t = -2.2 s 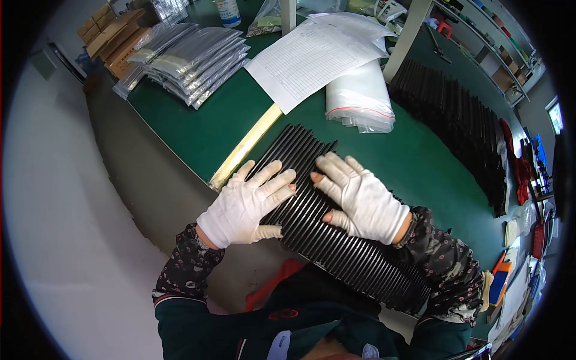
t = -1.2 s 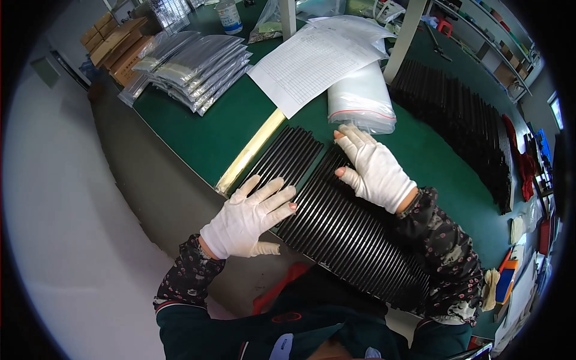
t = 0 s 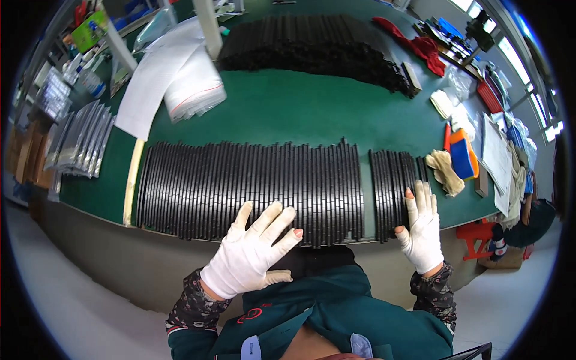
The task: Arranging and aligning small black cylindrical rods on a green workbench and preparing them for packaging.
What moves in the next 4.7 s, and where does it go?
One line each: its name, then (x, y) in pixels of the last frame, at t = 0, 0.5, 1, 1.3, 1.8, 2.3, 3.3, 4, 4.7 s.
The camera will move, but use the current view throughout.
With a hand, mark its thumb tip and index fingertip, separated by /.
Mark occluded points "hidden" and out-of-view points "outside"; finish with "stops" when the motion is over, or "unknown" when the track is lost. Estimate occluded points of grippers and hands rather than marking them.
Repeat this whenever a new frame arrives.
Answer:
row of black rods: (265, 191) (303, 193) (313, 193) (303, 193) (296, 190) (275, 191) (255, 190) (257, 190) (291, 194)
left hand: (291, 281)/(301, 232) (317, 283)/(336, 240) (370, 275)/(392, 241) (378, 256)/(394, 226) (367, 257)/(383, 224) (336, 262)/(357, 225) (341, 254)/(353, 221) (341, 256)/(356, 221) (362, 265)/(383, 232)
right hand: (390, 231)/(408, 188) (406, 233)/(421, 189) (442, 177)/(408, 147) (370, 102)/(332, 108) (344, 113)/(309, 121) (305, 104)/(272, 120) (303, 141)/(295, 110) (306, 151)/(296, 124) (388, 111)/(356, 108)

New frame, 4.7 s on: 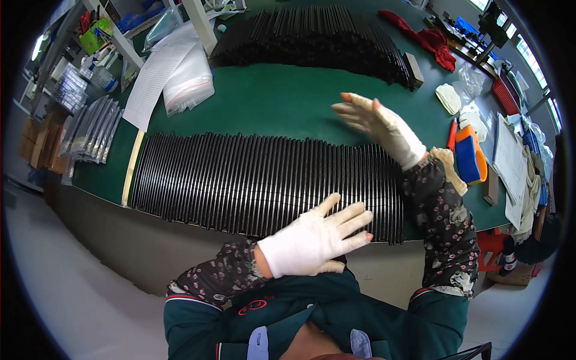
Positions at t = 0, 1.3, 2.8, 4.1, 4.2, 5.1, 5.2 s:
row of black rods: (265, 184) (282, 188) (281, 191) (279, 188) (278, 186) (274, 181) (274, 181)
left hand: (339, 268)/(365, 235) (375, 279)/(402, 244) (388, 270)/(409, 247) (208, 275)/(264, 243) (204, 276)/(252, 246) (249, 270)/(254, 263) (253, 269)/(256, 262)
right hand: (374, 100)/(345, 99) (432, 175)/(417, 141) (359, 187)/(349, 152) (453, 275)/(380, 254) (455, 272)/(390, 253) (408, 250)/(399, 252) (402, 245)/(396, 247)

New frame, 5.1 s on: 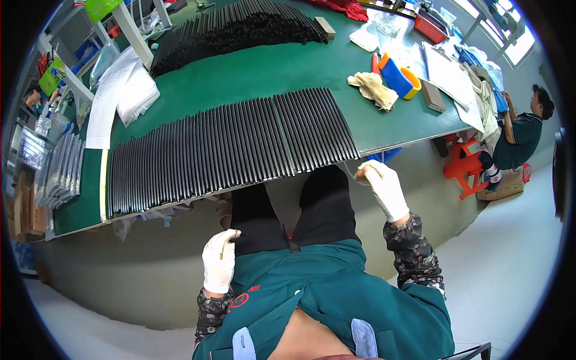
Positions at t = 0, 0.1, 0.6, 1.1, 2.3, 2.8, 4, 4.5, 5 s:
row of black rods: (232, 146) (232, 146) (232, 146) (232, 146) (240, 146) (234, 148) (223, 152) (219, 153) (215, 154)
left hand: (231, 243)/(233, 235) (234, 241)/(235, 234) (242, 246)/(241, 238) (248, 237)/(244, 231) (250, 229)/(247, 224) (252, 234)/(249, 228) (251, 237)/(248, 231) stops
right hand: (368, 167)/(362, 175) (362, 165)/(358, 171) (313, 247)/(290, 210) (344, 207)/(336, 166) (344, 152)/(342, 141) (338, 155)/(335, 143) (323, 160)/(317, 147) (313, 163)/(304, 149) (302, 164)/(294, 151)

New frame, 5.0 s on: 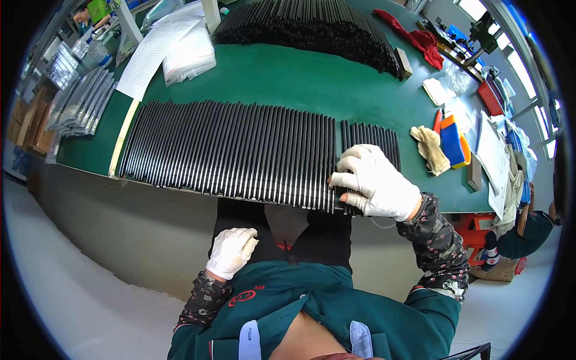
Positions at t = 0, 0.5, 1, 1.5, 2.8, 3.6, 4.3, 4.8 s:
row of black rods: (256, 153) (254, 151) (250, 152) (244, 152) (228, 152) (219, 154) (209, 153) (200, 155)
right hand: (344, 199)/(341, 184) (338, 203)/(331, 185) (327, 206)/(320, 183) (320, 212)/(308, 188) (285, 217)/(271, 188) (257, 220)/(243, 187) (231, 221)/(214, 189) (214, 221)/(199, 190)

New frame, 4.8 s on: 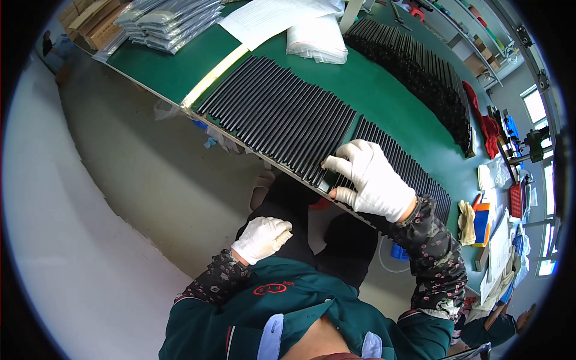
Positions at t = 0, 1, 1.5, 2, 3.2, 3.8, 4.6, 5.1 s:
row of black rods: (308, 135) (284, 120) (279, 113) (281, 107) (247, 83) (249, 87) (252, 92) (243, 88)
left hand: (288, 236)/(287, 230) (281, 243)/(280, 235) (280, 243)/(279, 236) (211, 117)/(202, 91) (207, 79)/(201, 67) (230, 97)/(214, 62) (234, 104)/(222, 71) (211, 79)/(208, 57)
right hand: (335, 195)/(334, 169) (312, 183)/(306, 150) (298, 173)/(293, 140) (296, 182)/(297, 147) (282, 137)/(291, 111) (288, 135)/(294, 106) (295, 139)/(301, 110) (283, 148)/(291, 108)

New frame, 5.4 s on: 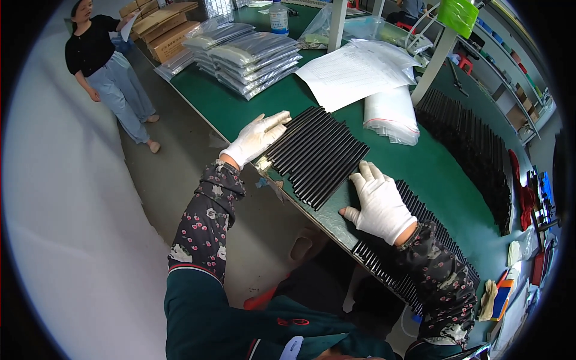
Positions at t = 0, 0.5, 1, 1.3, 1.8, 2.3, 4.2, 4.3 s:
small bunch of black rods: (293, 123) (292, 124) (289, 127) (285, 126) (287, 124) (280, 125) (288, 112) (282, 111)
clear plastic zip bag: (391, 115) (391, 115) (391, 115) (391, 115) (391, 115) (389, 113) (485, 220) (483, 218)
left hand: (284, 129)/(287, 114) (285, 129)/(286, 113) (280, 127)/(281, 113) (272, 119)/(273, 108) (273, 115)/(275, 107) (261, 114)/(268, 108) (277, 122)/(273, 104) (276, 123)/(270, 104)
right hand: (345, 211)/(358, 177) (350, 217)/(358, 185) (351, 218)/(358, 188) (356, 218)/(360, 190) (362, 212)/(368, 189) (406, 149)/(402, 145) (531, 220)/(524, 216) (529, 220)/(523, 217)

